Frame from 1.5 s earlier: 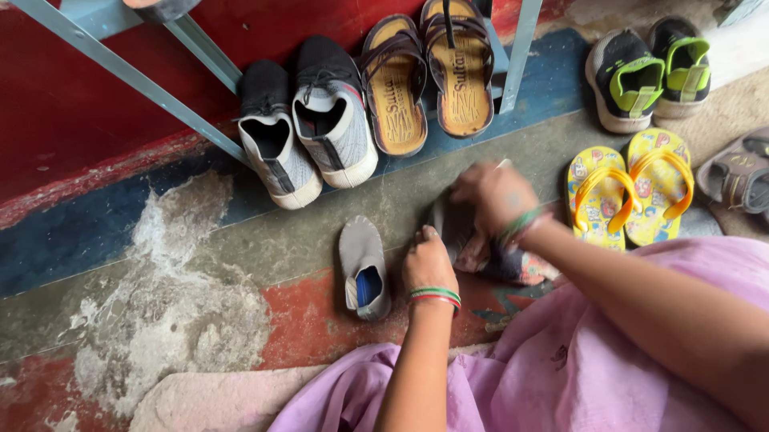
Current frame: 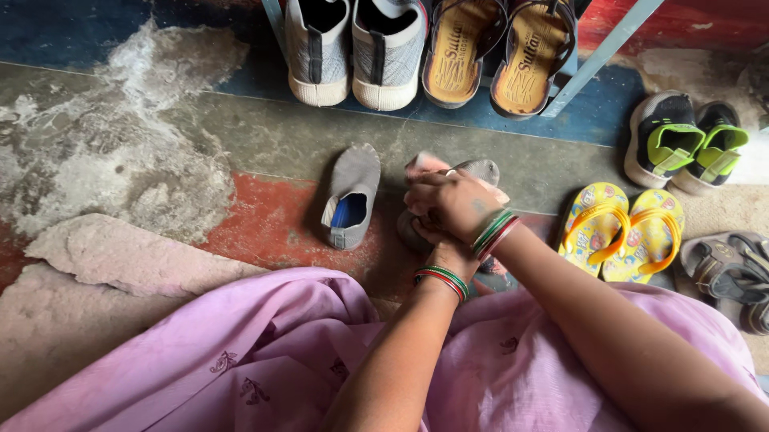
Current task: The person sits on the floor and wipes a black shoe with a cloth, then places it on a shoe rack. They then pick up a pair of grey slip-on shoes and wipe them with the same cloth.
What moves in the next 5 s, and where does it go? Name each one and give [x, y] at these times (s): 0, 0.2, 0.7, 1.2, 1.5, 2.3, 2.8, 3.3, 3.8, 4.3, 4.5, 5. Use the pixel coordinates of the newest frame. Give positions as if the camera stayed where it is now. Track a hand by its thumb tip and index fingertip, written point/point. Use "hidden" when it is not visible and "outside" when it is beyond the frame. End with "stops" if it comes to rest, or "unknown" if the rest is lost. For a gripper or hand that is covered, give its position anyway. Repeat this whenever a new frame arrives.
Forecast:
grey slip-on shoe: [451, 204] [445, 202] [447, 205] [450, 204] [449, 204] [450, 200] [442, 205] [443, 201] [445, 202] [464, 191] stops
pink and dark patterned cloth: [471, 240] [502, 236] [500, 239] [500, 239] [478, 253] [480, 255] [488, 261] [490, 263] [493, 263] [494, 246] [495, 269] [492, 268]
left hand: [470, 244]/[461, 220] [460, 242]/[452, 214] [456, 274]/[450, 221] [453, 276]/[449, 221] [458, 283]/[455, 227] [421, 228]/[416, 155] [417, 228]/[415, 191] [430, 238]/[417, 194] [432, 238]/[417, 195] [424, 207]/[426, 196] [425, 204]/[428, 201] [435, 214]/[433, 200]
right hand: [440, 205]/[423, 200] [472, 177]/[464, 164] [486, 193]/[474, 167] [481, 185]/[469, 167] [440, 205]/[427, 200] [476, 203]/[476, 179] [469, 209]/[469, 180] [477, 231]/[468, 208] [465, 243]/[468, 209] [451, 215]/[441, 208] [462, 218]/[448, 213] [458, 217]/[451, 211]

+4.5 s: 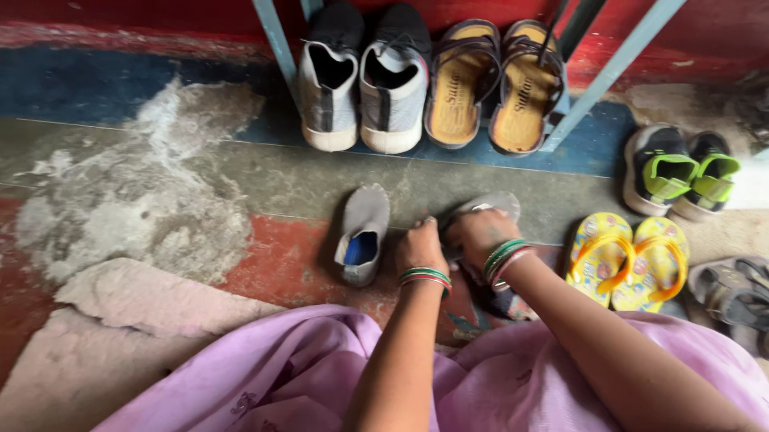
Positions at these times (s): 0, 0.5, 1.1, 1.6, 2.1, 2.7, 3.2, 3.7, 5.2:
grey slip-on shoe: [466, 221] [464, 219] [468, 215] [466, 215] [467, 215] [474, 217] [479, 214] [479, 215] [483, 202]
pink and dark patterned cloth: [500, 290] [497, 289] [499, 292] [508, 284] [504, 286] [508, 268] [512, 261] [509, 267] [502, 270]
left hand: [429, 229]/[433, 226] [440, 239]/[437, 225] [436, 237]/[435, 223] [441, 241]/[436, 222] [444, 250]/[435, 227] [444, 246]/[437, 227] [452, 262]/[438, 232] [454, 261]/[440, 230] [445, 244]/[438, 222]
right hand: [465, 241]/[452, 237] [462, 241]/[455, 235] [474, 240]/[462, 218] [482, 265]/[470, 225] [487, 254]/[481, 218] [505, 209]/[503, 190] [496, 191]/[490, 178] [489, 204]/[482, 183] [480, 258]/[472, 224]

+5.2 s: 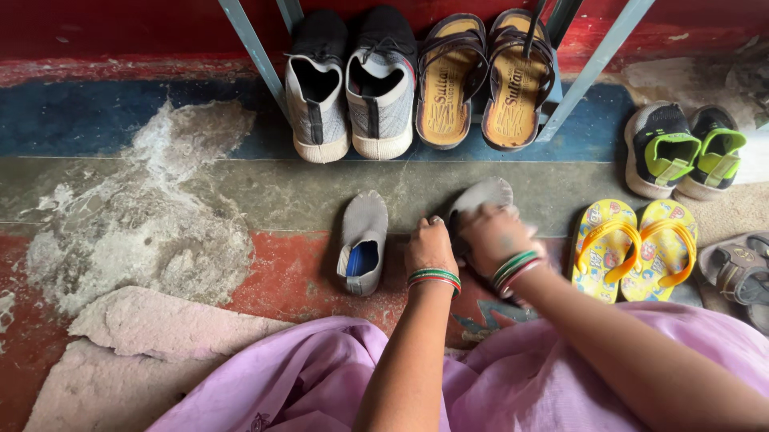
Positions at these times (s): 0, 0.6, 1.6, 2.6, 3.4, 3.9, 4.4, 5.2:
grey slip-on shoe: [473, 209] [465, 229] [475, 219] [463, 208] [554, 195] stops
grey slip-on shoe: [363, 242] [363, 242] [363, 242] [363, 242] [363, 242] [376, 234] [454, 246] [456, 247]
pink and dark patterned cloth: [505, 270] [513, 277] [503, 269] [488, 258] [518, 315] [491, 301] [523, 256] [502, 276]
left hand: [445, 248]/[436, 227] [470, 254]/[453, 234] [441, 246]/[434, 239] [449, 246]/[439, 233] [478, 228]/[485, 204] [394, 262]/[357, 249] [435, 253]/[426, 243] [462, 287]/[418, 237]
right hand: [481, 260]/[470, 226] [483, 224]/[482, 212] [494, 232]/[512, 181] [482, 213]/[470, 197] [499, 289]/[487, 258] [479, 256]/[479, 235] [465, 259]/[452, 218] [486, 237]/[463, 222]

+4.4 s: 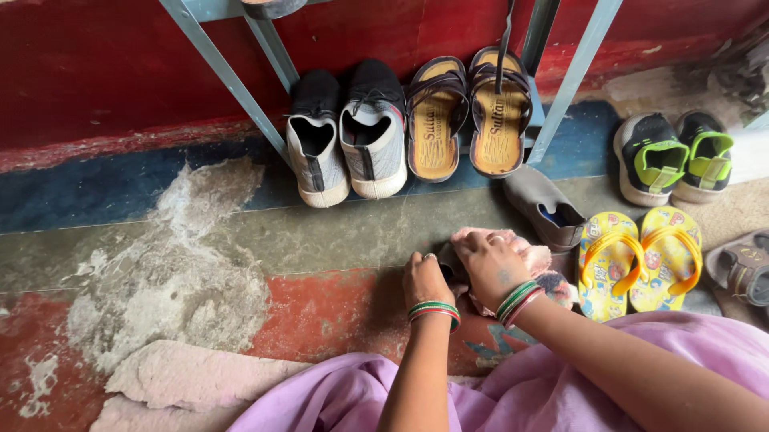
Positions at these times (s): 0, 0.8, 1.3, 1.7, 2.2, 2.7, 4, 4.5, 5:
pink and dark patterned cloth: [529, 266] [510, 288] [506, 287] [496, 284] [493, 287] [506, 277] [498, 286] [500, 280] [509, 261]
left hand: [443, 271]/[433, 262] [472, 303]/[425, 257] [471, 300]/[425, 256] [471, 299]/[424, 255] [473, 298]/[425, 256] [469, 294]/[426, 253] stops
right hand: [472, 274]/[454, 235] [489, 251]/[465, 238] [485, 279]/[469, 266] [478, 250]/[479, 244] [478, 258]/[460, 255] [475, 268]/[457, 262] [477, 249]/[467, 246] [485, 267]/[466, 259] [479, 267]/[463, 261]

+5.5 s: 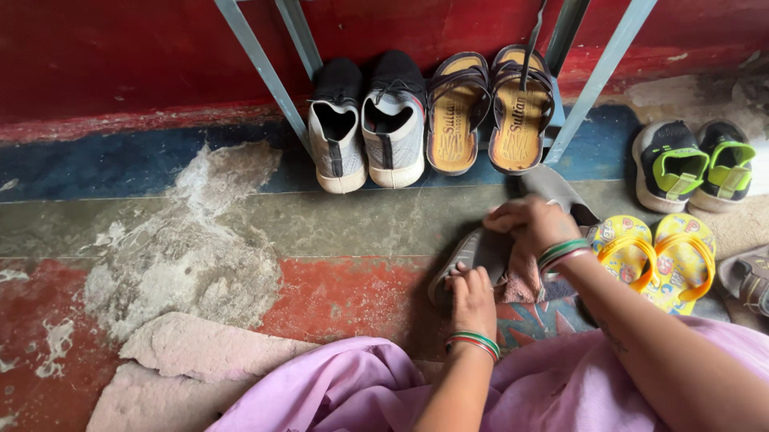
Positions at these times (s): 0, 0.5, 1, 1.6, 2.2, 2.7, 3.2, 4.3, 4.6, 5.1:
grey slip-on shoe: [473, 258] [466, 266] [467, 267] [466, 265] [466, 262] [459, 250] [451, 254] [434, 246] [433, 237] [437, 239]
pink and dark patterned cloth: [523, 274] [518, 278] [518, 281] [518, 282] [516, 276] [497, 260] [490, 273] [477, 305] [466, 321] [464, 322]
left hand: [476, 291]/[463, 265] [477, 296]/[465, 270] [480, 297]/[468, 273] [478, 298]/[466, 275] [475, 290]/[464, 268] [474, 274]/[436, 255] [449, 262]/[426, 254] [424, 249]/[416, 254] [417, 245]/[416, 256] [420, 253]/[417, 251]
right hand: [512, 236]/[492, 220] [487, 236]/[477, 226] [483, 241]/[457, 238] [482, 238]/[465, 241] [505, 244]/[496, 227] [503, 218]/[505, 201] [492, 226]/[499, 217] [464, 253]/[444, 234] [457, 296]/[437, 276] [454, 293]/[430, 277]

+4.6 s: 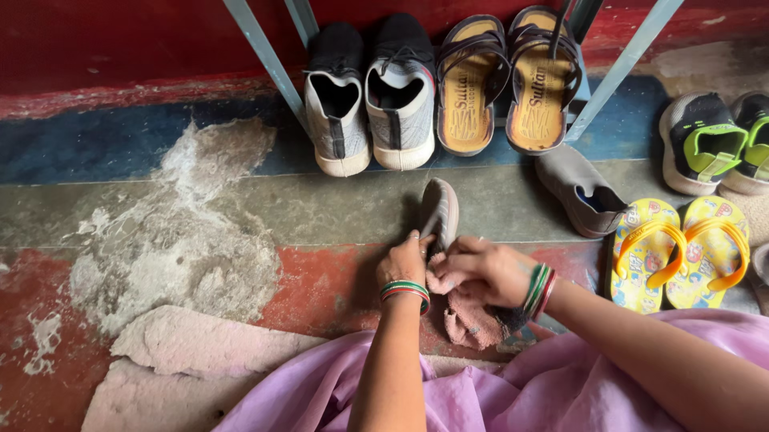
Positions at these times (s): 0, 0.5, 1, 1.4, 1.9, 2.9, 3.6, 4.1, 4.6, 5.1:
grey slip-on shoe: [439, 226] [442, 228] [443, 226] [442, 246] [440, 225] [440, 240] [443, 230] [443, 230] [444, 234] [462, 237]
pink and dark patterned cloth: [476, 317] [475, 318] [476, 307] [469, 300] [475, 305] [465, 288] [468, 283] [466, 279] [467, 276] [491, 290]
left hand: [421, 234]/[421, 246] [425, 243]/[421, 240] [421, 243]/[421, 239] [434, 243]/[417, 237] [441, 243]/[421, 233] [450, 273]/[423, 234] [450, 264]/[421, 240] [448, 265]/[421, 243] [453, 275]/[419, 230] [431, 259]/[432, 255]
right hand: [466, 290]/[446, 269] [463, 287]/[439, 271] [457, 279]/[431, 265] [472, 257]/[453, 235] [463, 259]/[452, 237] [468, 257]/[451, 229] [483, 228]/[468, 203] [478, 230]/[464, 212] [474, 234]/[465, 217] [487, 229]/[464, 216]

